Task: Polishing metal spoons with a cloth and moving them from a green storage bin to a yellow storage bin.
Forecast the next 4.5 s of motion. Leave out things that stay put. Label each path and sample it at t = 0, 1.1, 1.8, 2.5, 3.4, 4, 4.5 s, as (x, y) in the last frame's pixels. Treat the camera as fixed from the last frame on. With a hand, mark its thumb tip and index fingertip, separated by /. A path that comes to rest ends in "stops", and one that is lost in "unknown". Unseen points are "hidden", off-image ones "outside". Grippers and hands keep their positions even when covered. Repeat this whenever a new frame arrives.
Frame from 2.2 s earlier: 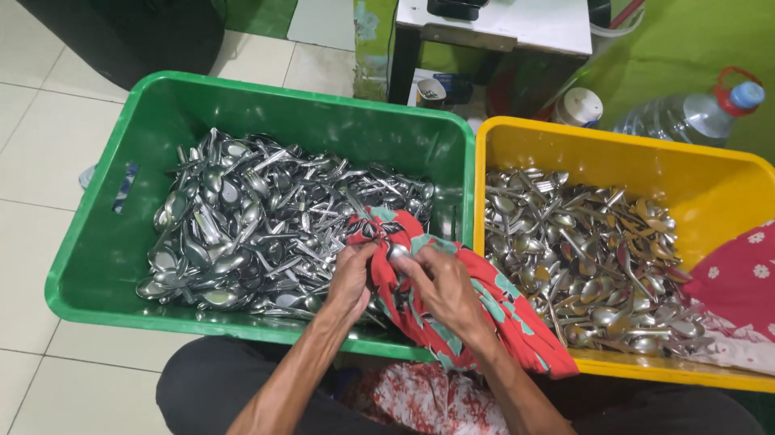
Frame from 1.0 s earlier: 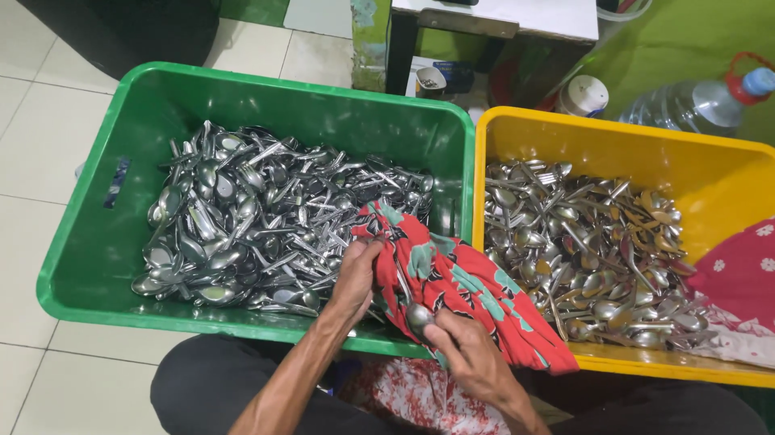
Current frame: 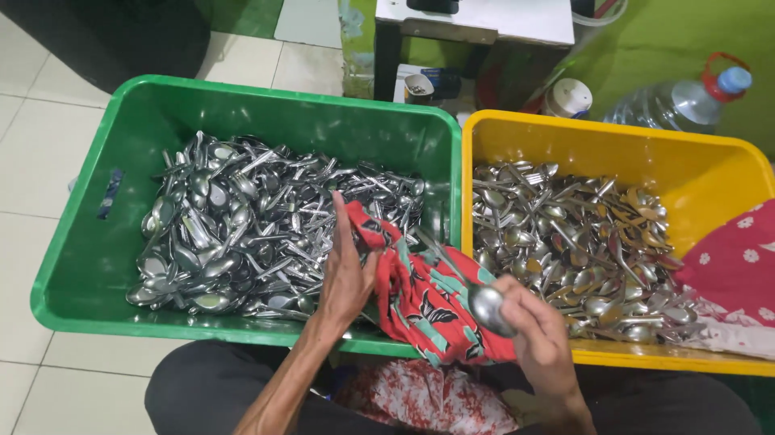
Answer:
red floral cloth: (424, 300) (450, 316) (423, 304) (436, 281) (431, 315) (473, 306) (476, 302)
metal spoon: (470, 290) (297, 215) (264, 213) (378, 217) (341, 200) (371, 219) (354, 218)
left hand: (378, 244)/(341, 194) (354, 237)/(364, 241) (309, 219)/(341, 210) (402, 260)/(396, 238) (354, 247)/(362, 241) (359, 249)/(378, 252) (344, 247)/(359, 245)
right hand: (502, 311)/(492, 326) (371, 293)/(372, 255) (423, 270)/(411, 259) (463, 236)/(442, 225) (393, 307)/(381, 283) (398, 223)/(415, 204) (405, 214)/(405, 200)

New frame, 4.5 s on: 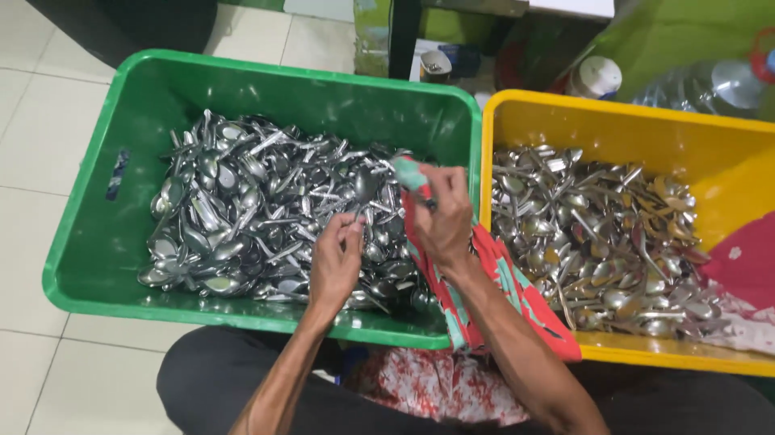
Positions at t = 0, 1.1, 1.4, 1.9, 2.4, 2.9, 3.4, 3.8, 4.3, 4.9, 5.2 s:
red floral cloth: (490, 284) (504, 298) (490, 272) (492, 275) (498, 277) (484, 268) (488, 275) (481, 276) (484, 275) stops
metal spoon: (362, 197) (533, 230) hidden hidden hidden hidden hidden hidden hidden hidden hidden
metal spoon: hidden hidden hidden hidden hidden hidden hidden hidden hidden (296, 131) (315, 149)
left hand: (353, 228)/(368, 226) (503, 223)/(500, 192) (333, 147)/(332, 143) (273, 140)/(261, 135) (255, 130)/(244, 126) (247, 196)/(242, 182) (248, 181)/(248, 181) (274, 165)/(265, 157) (312, 153)/(305, 142) (278, 157)/(274, 145) (292, 198)/(297, 179)
right hand: (416, 193)/(416, 178) (364, 253)/(375, 246) (367, 253)/(374, 244) (371, 246)/(377, 236) (374, 246)/(380, 238) (372, 244)/(378, 247) (375, 251)/(379, 248) (371, 250)/(375, 245) (371, 251)/(379, 247) (371, 245)/(375, 239) (381, 216)/(380, 213)

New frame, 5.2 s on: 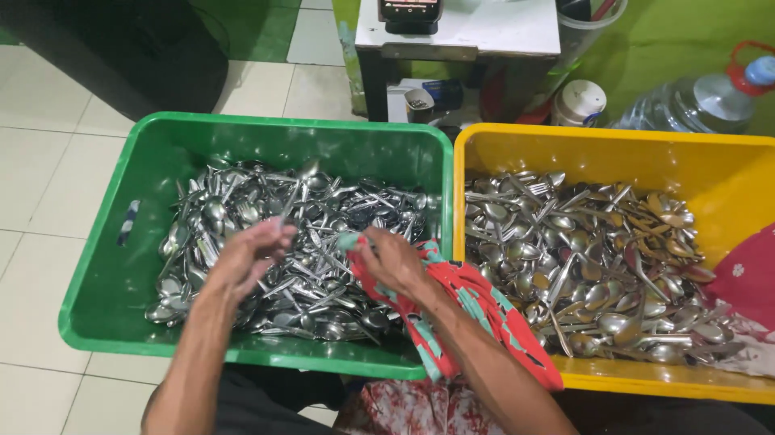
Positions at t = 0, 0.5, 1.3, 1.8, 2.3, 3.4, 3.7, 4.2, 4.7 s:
red floral cloth: (466, 308) (487, 317) (456, 284) (453, 286) (452, 279) (462, 294) (450, 289) (441, 293) (432, 285)
metal spoon: (298, 191) (322, 207) (333, 240) (347, 241) (335, 215) (349, 233) (332, 216) (327, 201) (339, 202)
left hand: (277, 237)/(283, 219) (305, 247)/(322, 253) (327, 256)/(337, 269) (329, 260)/(338, 273) (299, 250)/(319, 262) (333, 263)/(341, 268) (314, 253)/(330, 258) (308, 249)/(326, 250) (318, 250)/(337, 251)
right hand: (360, 251)/(362, 247) (527, 254)/(522, 235) (338, 236)/(333, 222) (367, 204)/(363, 202) (390, 191)/(384, 197) (367, 216)/(368, 207) (374, 205)/(372, 202) (370, 224)/(367, 234) (378, 209)/(371, 208)

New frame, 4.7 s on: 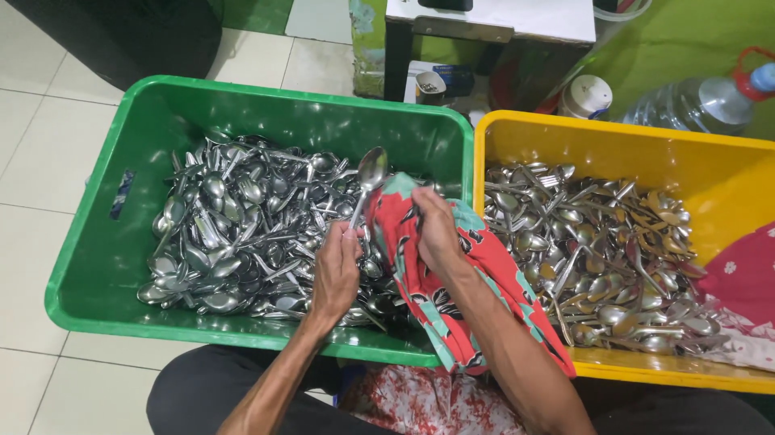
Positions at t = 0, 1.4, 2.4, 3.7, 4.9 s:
red floral cloth: (460, 275) (441, 298) (477, 291) (437, 281) (451, 296)
metal spoon: (366, 186) (411, 200) (401, 235) (456, 267) (389, 208)
left hand: (343, 236)/(361, 237) (399, 244)/(395, 269) (380, 263)/(383, 249) (370, 238)/(373, 240) (397, 241)/(395, 266)
right hand: (407, 195)/(399, 193) (396, 186)/(403, 208) (418, 236)/(397, 219) (448, 260)/(445, 245) (386, 193)/(399, 206)

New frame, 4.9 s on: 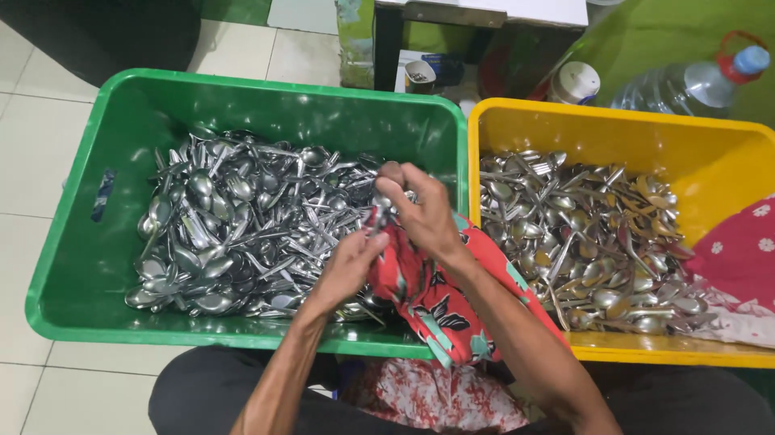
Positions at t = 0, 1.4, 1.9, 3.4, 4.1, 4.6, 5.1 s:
red floral cloth: (448, 288) (464, 281) (461, 286) (506, 299) (524, 347) (469, 331) (613, 301)
metal spoon: (384, 201) (356, 213) (345, 200) hidden hidden hidden hidden
left hand: (393, 234)/(392, 259) (339, 239)/(353, 247) (337, 228)/(346, 232) (436, 309)/(442, 323) (480, 325)/(467, 285) (474, 320)/(486, 309) (577, 409)/(575, 334)
right hand: (381, 185)/(395, 198) (408, 194)/(408, 184) (377, 208)/(384, 210) (571, 261)/(534, 234) (566, 326)/(566, 321) (486, 349)/(464, 279) (613, 223)/(641, 158)

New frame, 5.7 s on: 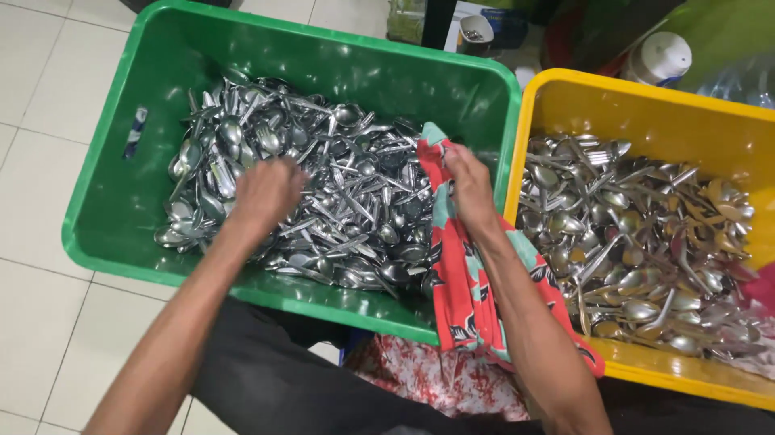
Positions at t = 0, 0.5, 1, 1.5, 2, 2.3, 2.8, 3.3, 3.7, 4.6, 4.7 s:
red floral cloth: (478, 272) (483, 273) (511, 288) (513, 303) (484, 280) (485, 279) (509, 298) (507, 298) (504, 294) (498, 291) (496, 288)
metal spoon: hidden hidden (378, 149) (382, 195) (406, 202) (406, 206) (370, 206) (376, 201) (375, 200) (377, 198) (378, 188)
left hand: (311, 188)/(304, 183) (299, 149)/(294, 142) (354, 163)/(357, 169) (370, 205)/(373, 210) (369, 220)/(378, 216) (375, 209)/(380, 224) (363, 206)/(369, 212) (366, 210)/(371, 215) (364, 207)/(371, 212) (350, 202)/(351, 207) (360, 200)/(358, 210)
right hand: (446, 160)/(433, 153) (435, 158)/(421, 163) (437, 162)/(437, 143) (407, 184)/(405, 175) (427, 157)/(422, 160) (436, 163)/(433, 161) (389, 204)/(394, 199) (392, 196)/(402, 201) (393, 198)/(397, 196) (416, 196)/(417, 182) (419, 189)/(422, 182)

